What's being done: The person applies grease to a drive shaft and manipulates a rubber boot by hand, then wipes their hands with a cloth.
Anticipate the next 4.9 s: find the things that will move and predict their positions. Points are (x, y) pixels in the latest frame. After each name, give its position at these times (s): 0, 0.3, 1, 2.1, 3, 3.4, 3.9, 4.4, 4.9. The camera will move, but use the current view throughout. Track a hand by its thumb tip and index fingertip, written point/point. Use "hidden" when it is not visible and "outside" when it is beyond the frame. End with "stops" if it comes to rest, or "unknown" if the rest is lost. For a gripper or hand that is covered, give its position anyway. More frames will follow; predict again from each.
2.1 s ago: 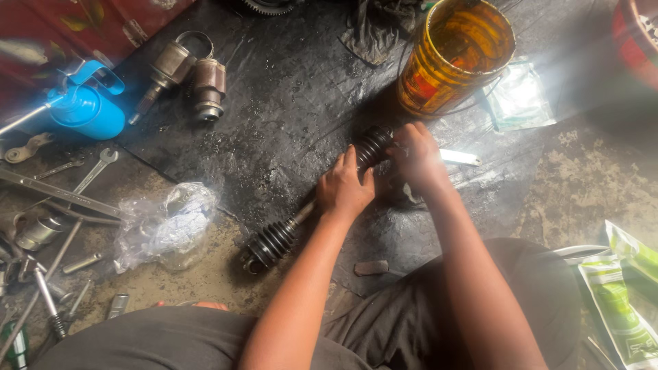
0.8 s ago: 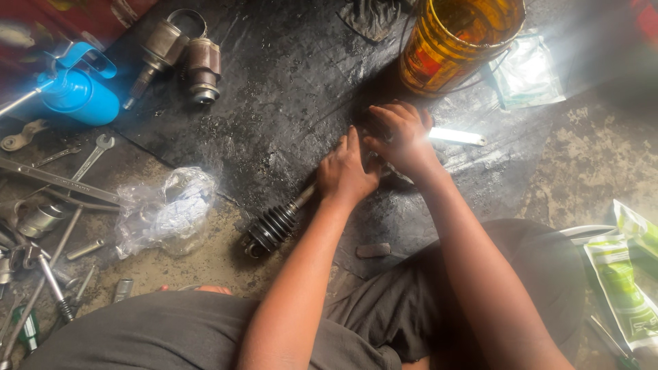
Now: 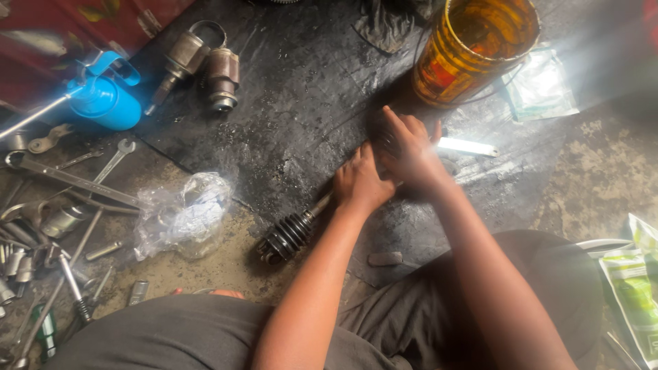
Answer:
drive shaft with black rubber boots: (337, 188) (339, 189) (335, 188) (340, 192) (350, 196) (347, 196) (342, 189) (338, 195) (339, 195)
left hand: (398, 176)/(365, 141) (399, 184)/(366, 144) (373, 151)/(364, 145) (375, 160)/(373, 157) (386, 170)/(382, 157) (386, 166)/(382, 161) (378, 167)/(378, 161) (383, 165)/(370, 155) (382, 168)/(375, 167)
right hand: (383, 157)/(388, 109) (379, 150)/(391, 103) (394, 153)/(410, 121) (390, 154)/(396, 113) (402, 128)/(424, 114) (409, 144)/(417, 142) (403, 145)/(407, 140) (405, 163)/(397, 160) (396, 158)/(400, 122)

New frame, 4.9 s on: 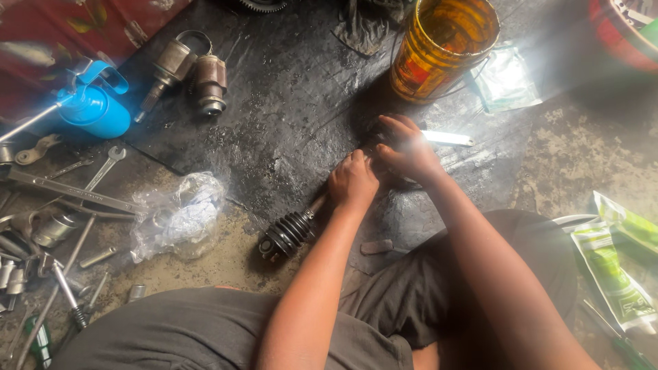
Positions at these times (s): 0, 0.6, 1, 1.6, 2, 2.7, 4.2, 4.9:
left hand: (368, 161)/(361, 160) (367, 171)/(361, 152) (365, 174)/(358, 158) (363, 182)/(363, 162) (367, 169)/(360, 153) (366, 168)/(361, 150) (362, 168)/(358, 153) (365, 184)/(361, 155)
right hand: (380, 150)/(382, 117) (377, 147)/(379, 138) (363, 142)/(360, 144) (363, 137)/(361, 138) (395, 163)/(399, 162) (387, 170)/(389, 164) (378, 156)/(382, 152) (371, 143)/(374, 145)

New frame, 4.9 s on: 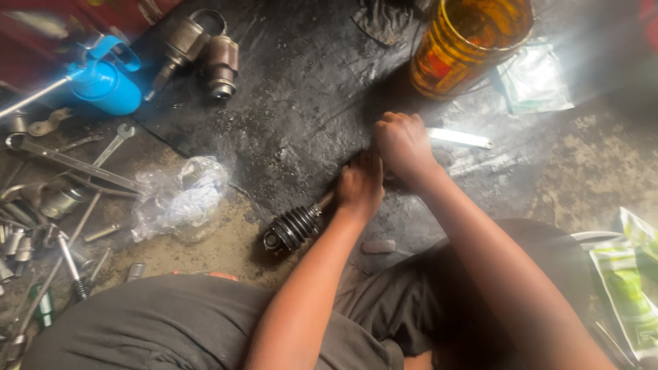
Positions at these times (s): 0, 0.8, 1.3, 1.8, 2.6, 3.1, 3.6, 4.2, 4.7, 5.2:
drive shaft with black rubber boots: (341, 187) (340, 185) (341, 185) (340, 182) (326, 164) (329, 167) (324, 158) (320, 159) (324, 163) (325, 163)
dark greasy cloth: hidden hidden hidden hidden (392, 168) (429, 161) (443, 144) (392, 165) stops
left hand: (374, 179)/(372, 148) (372, 180)/(369, 151) (372, 172)/(373, 153) (373, 169)/(373, 159) (368, 140)/(358, 131) (370, 150)/(366, 144) (362, 134)/(350, 129) (348, 152)/(353, 138) (357, 148)/(357, 143) (356, 149)/(358, 135)
right hand: (382, 138)/(385, 140) (384, 158)/(376, 136) (386, 176)/(379, 137) (385, 151)/(367, 128) (392, 164)/(393, 158) (443, 121)/(454, 110) (477, 99)/(494, 85) (382, 115)/(385, 116) (392, 140)/(386, 115) (388, 127)/(382, 109)

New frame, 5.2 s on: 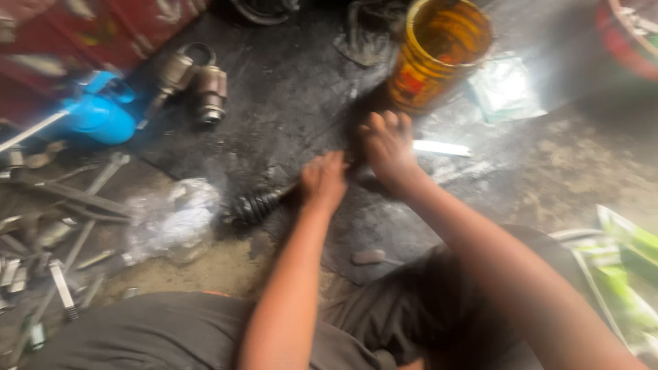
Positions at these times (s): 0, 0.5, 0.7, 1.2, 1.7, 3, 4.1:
drive shaft with black rubber boots: (308, 179) (298, 174) (300, 174) (303, 174) (303, 174) (314, 193) (311, 186)
dark greasy cloth: (372, 176) (372, 176) (374, 178) (412, 160) (369, 164) (375, 168) (374, 168)
left hand: (338, 164)/(339, 150) (331, 160)/(326, 146) (332, 158)/(324, 154) (332, 165)/(323, 166) (334, 159)/(324, 165) (346, 173)/(332, 177) (338, 164)/(326, 171)
right hand: (366, 141)/(359, 125) (382, 171)/(373, 151) (372, 177)/(382, 176) (422, 110)/(431, 112) (371, 164)/(361, 141) (383, 180)/(374, 154) (374, 170)/(364, 141)

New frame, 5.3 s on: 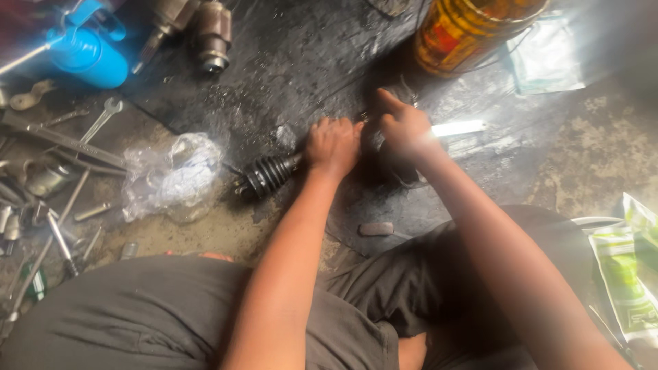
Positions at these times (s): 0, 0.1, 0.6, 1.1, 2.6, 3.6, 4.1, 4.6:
dark greasy cloth: (401, 149) (401, 149) (401, 150) (403, 149) (400, 145) (394, 148) (393, 155) (415, 137)
left hand: (361, 123)/(345, 130) (361, 123)/(345, 131) (363, 121)/(346, 131) (363, 121)/(342, 129) (362, 125)/(338, 128) (349, 137)/(347, 134) (355, 136)/(348, 132) (344, 146)/(347, 126)
right hand: (391, 118)/(385, 89) (388, 113)/(382, 84) (390, 118)/(385, 90) (397, 120)/(384, 92) (387, 122)/(379, 91) (388, 133)/(383, 109) (391, 148)/(391, 108) (425, 109)/(427, 83)

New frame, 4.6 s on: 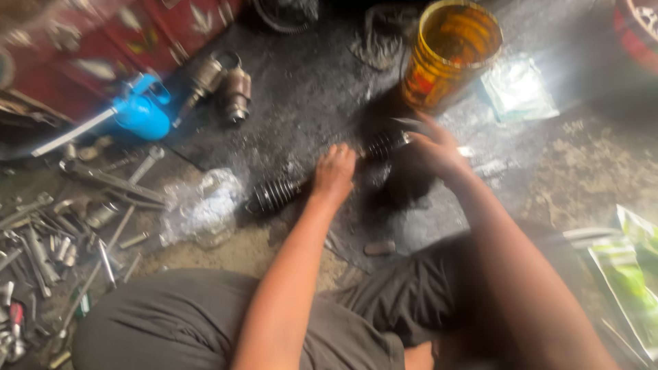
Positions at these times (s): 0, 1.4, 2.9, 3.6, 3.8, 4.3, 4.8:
dark greasy cloth: (411, 164) (407, 172) (403, 167) (406, 174) (403, 173) (399, 170) (395, 154)
left hand: (348, 175)/(351, 157) (357, 164)/(353, 161) stops
right hand: (417, 140)/(419, 118) (389, 157)/(375, 131) (386, 136)/(389, 138) (388, 151)/(383, 134) (385, 142)/(385, 141) (385, 142)/(377, 134) (400, 131)/(393, 122)

